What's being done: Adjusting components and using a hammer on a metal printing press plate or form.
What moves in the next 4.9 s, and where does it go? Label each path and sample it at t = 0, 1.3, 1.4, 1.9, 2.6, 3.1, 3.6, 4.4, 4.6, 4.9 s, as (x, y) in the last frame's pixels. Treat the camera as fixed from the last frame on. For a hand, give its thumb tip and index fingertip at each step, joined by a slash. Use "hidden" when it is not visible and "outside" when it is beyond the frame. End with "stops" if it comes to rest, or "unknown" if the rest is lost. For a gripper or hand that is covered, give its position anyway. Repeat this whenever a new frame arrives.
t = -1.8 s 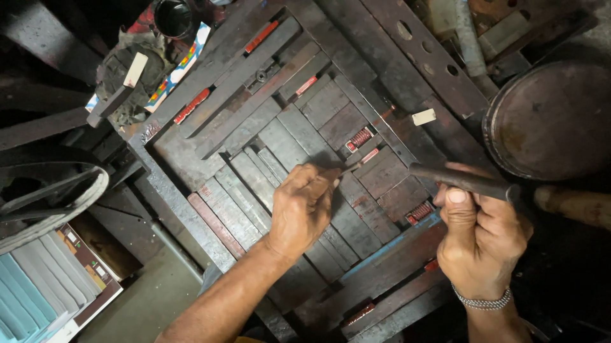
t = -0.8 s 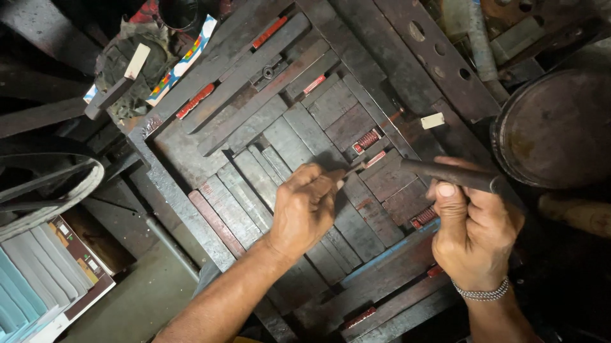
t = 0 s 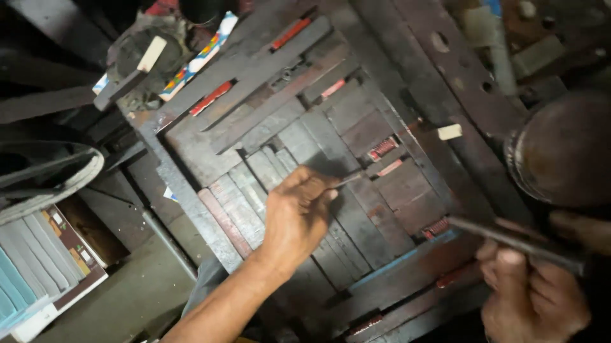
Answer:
dark steel rod tool: (516, 244) (498, 276) (496, 276) (485, 280) (486, 246) (433, 192) (414, 190) (465, 191) (454, 191) (428, 191)
thin flat metal tool: (349, 178) (373, 185) (375, 184) (378, 184) (376, 182) (376, 180) (372, 180) stops
left hand: (331, 192)/(336, 182) (362, 198)/(363, 197) (364, 197)/(364, 195) (366, 198)/(366, 194) (354, 199)/(368, 186) (348, 209)/(367, 183) (349, 210)/(365, 181) (355, 196)/(359, 188) (349, 198)/(360, 184) (346, 204)/(361, 181)
right hand: (510, 248)/(499, 233) (495, 283)/(481, 267) (489, 282)/(477, 265) (482, 290)/(469, 266) (478, 251)/(477, 232) (427, 200)/(433, 187) (410, 192)/(415, 177) (458, 190)/(462, 174) (447, 194)/(449, 182) (421, 197)/(429, 186)

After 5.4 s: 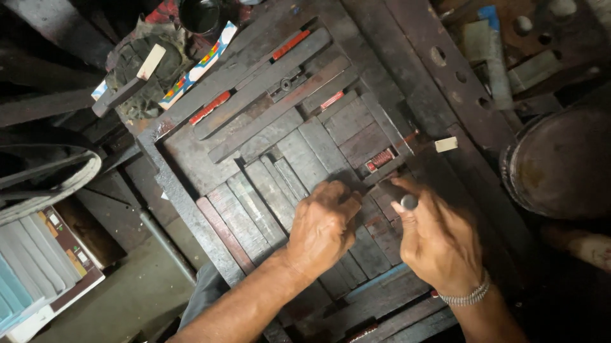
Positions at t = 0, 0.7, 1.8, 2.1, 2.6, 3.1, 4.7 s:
dark steel rod tool: (398, 194) (398, 197) (479, 230) (486, 230) (476, 223) (440, 183) (418, 168)
thin flat metal tool: (368, 191) (368, 193) (369, 192) (374, 185) (372, 182) (374, 181) (378, 176)
left hand: (345, 226)/(360, 197) (351, 227)/(361, 203) (346, 219)/(361, 199) (359, 198)/(362, 191) (363, 194)/(368, 184) (361, 192)/(368, 181) (356, 201)/(371, 182)
right hand: (402, 205)/(407, 186) (403, 208)/(406, 191) (472, 234)/(474, 216) (477, 229)/(478, 213) (469, 226)/(470, 207) (435, 190)/(436, 174) (418, 178)/(421, 166)

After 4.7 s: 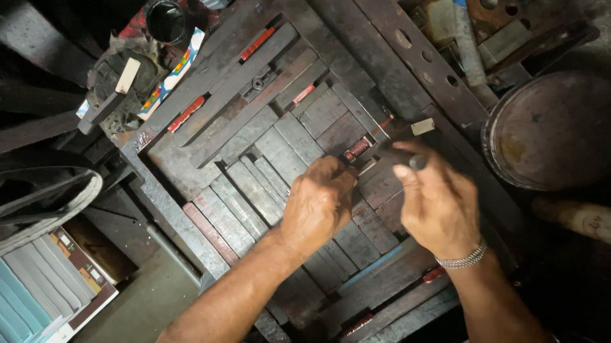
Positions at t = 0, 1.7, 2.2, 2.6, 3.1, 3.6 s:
dark steel rod tool: (401, 156) hidden hidden hidden outside hidden
thin flat metal tool: (363, 168) hidden hidden hidden outside outside

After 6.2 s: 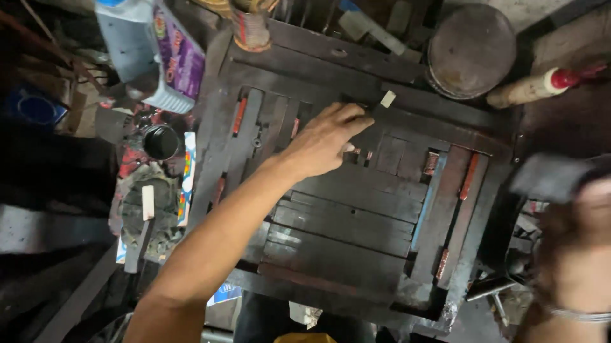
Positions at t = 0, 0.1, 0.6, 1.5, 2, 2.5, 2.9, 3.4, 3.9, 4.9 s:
small dark square block: (359, 131) (357, 135) (361, 136) (359, 140) (340, 119) (355, 159) (365, 145) (359, 138) stops
long black hammering block: hidden (508, 199) (411, 150) (382, 152) (480, 250) (503, 257) (483, 213) (398, 154) (378, 151) (381, 148)
left hand: (350, 151)/(371, 120) (348, 155)/(368, 122) (352, 153)/(371, 127) (348, 155)/(369, 129) (334, 136)/(338, 102) (346, 176)/(350, 145) (344, 159)/(374, 131) (342, 152)/(371, 134) stops

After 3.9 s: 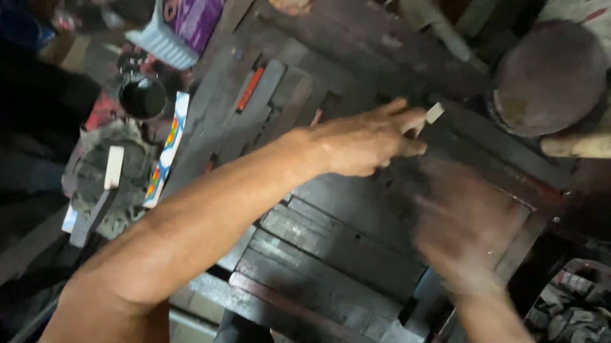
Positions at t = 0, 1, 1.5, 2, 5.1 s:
small dark square block: (406, 152) (404, 157) (399, 158) (393, 152) (400, 169)
long black hammering block: (428, 181) (437, 183) (499, 216) (509, 229) hidden
left hand: (381, 165)/(425, 152) (376, 163)/(421, 155) (372, 162)/(417, 148) (363, 158)/(408, 140) (390, 202)/(419, 174)
right hand: (452, 202)/(463, 175) (438, 201)/(448, 183) (510, 228)/(537, 209) (519, 229)/(550, 205) unknown

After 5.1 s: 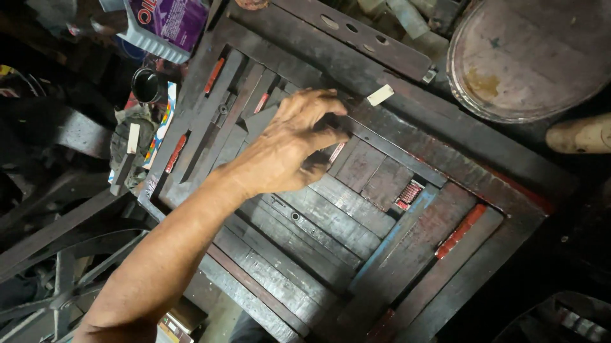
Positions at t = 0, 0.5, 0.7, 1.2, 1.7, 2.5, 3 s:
small dark square block: (327, 136) (275, 137) (269, 135) (154, 291) (106, 286) (78, 315) (128, 308)
left hand: (319, 172)/(344, 142) (276, 161)/(284, 113) (270, 160)/(277, 121) (158, 307)/(153, 269) (91, 293)/(109, 271) (58, 312)/(100, 265) (120, 314)/(148, 281)

